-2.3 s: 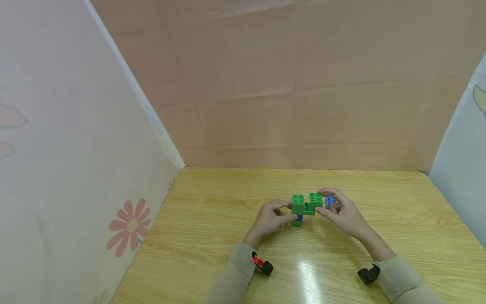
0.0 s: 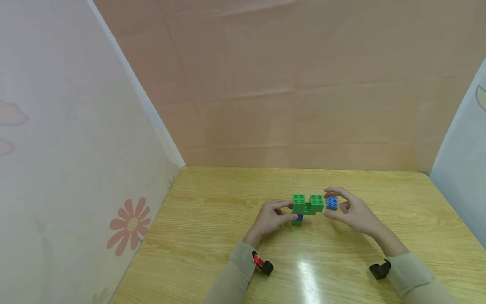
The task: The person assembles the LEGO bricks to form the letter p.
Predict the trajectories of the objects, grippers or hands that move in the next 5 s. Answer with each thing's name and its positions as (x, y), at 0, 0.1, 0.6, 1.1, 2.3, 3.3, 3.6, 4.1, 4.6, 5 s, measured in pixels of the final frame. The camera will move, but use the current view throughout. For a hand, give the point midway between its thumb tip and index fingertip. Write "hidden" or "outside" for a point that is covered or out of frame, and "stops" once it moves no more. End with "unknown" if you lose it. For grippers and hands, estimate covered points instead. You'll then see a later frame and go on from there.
long blue LEGO brick: (332, 202) (332, 202) (332, 202) (332, 202) (330, 202) (328, 201) (325, 197) (322, 190) (318, 186) (313, 185)
right hand: (330, 204) (333, 203) (343, 199) (345, 197) (335, 203) (338, 202) (336, 199) (333, 193) (330, 190) (326, 188)

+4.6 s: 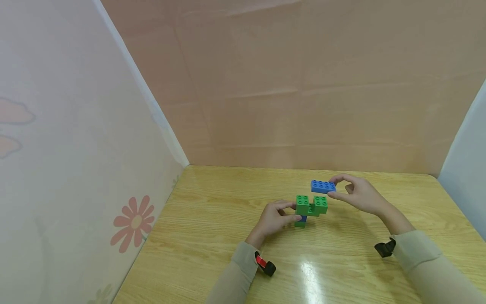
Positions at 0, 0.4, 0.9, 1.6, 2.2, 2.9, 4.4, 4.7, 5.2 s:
long blue LEGO brick: (323, 187) (319, 185) (310, 191) (309, 196) (309, 196) (309, 196) (312, 200) stops
right hand: (335, 190) (331, 189) (324, 195) (321, 200) (317, 196) (313, 197) (316, 200) (326, 200) (334, 208)

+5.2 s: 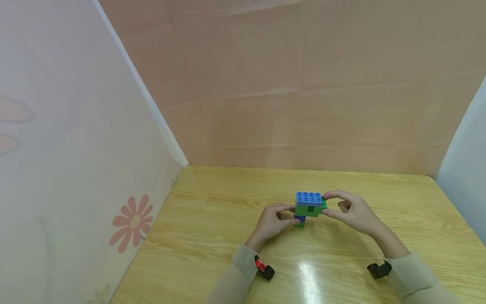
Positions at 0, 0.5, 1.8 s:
right hand: (330, 207) (327, 201) (318, 206)

